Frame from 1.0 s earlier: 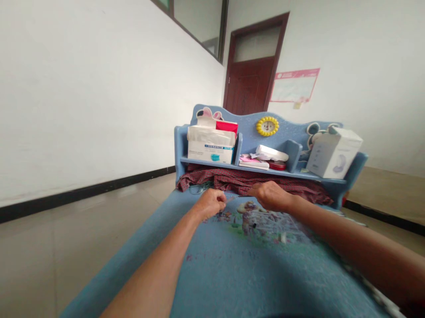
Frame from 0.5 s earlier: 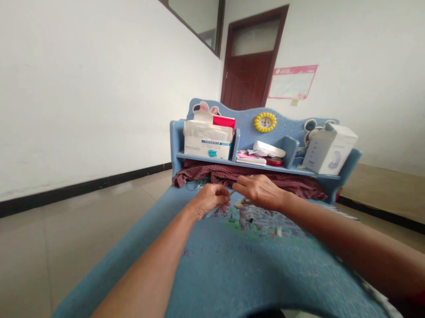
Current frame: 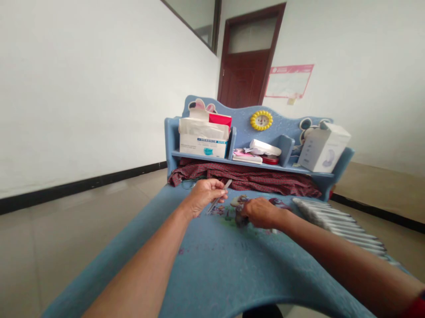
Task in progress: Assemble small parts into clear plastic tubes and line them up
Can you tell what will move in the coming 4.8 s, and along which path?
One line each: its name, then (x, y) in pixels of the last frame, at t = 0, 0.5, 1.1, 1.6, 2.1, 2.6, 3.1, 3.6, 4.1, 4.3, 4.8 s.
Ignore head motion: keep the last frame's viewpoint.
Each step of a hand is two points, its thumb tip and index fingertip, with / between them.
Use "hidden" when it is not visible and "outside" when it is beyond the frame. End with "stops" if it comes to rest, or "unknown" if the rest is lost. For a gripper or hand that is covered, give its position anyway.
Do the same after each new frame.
clear plastic tube: (220, 195) (224, 202) (230, 214) (239, 220) (238, 218) (237, 219) (232, 221) (235, 215) stops
small black part: (246, 220) (253, 208) hidden hidden hidden hidden hidden hidden hidden hidden hidden
left hand: (228, 193)/(225, 191) (232, 201)/(231, 198) (241, 213)/(238, 209) (251, 216)/(247, 214) (250, 213)/(246, 211) (249, 215)/(246, 211) (245, 221)/(244, 218) (245, 218)/(244, 216) stops
right hand: (252, 216)/(246, 220) (257, 211)/(253, 213) (253, 195)/(253, 194) (254, 196)/(253, 198) (257, 195)/(256, 198) (254, 199)/(253, 201) (254, 212)/(254, 214) (250, 208)/(251, 214) (251, 200)/(254, 216) (249, 202)/(254, 216) (249, 203)/(255, 215)

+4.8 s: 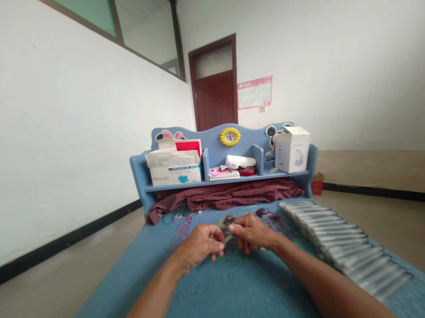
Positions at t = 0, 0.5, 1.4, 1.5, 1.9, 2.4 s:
clear plastic tube: (218, 245) (217, 240) (213, 234) (213, 234) (215, 235) (211, 222)
left hand: (226, 248)/(225, 244) (219, 245)/(220, 252) (216, 245)/(217, 248) (216, 246)/(217, 247) (217, 243)/(215, 244) (221, 227)/(217, 230)
right hand: (227, 230)/(238, 240) (229, 225)/(240, 237) (229, 224)/(239, 237) (229, 224)/(239, 237) (233, 219)/(243, 232) (259, 248)/(262, 246)

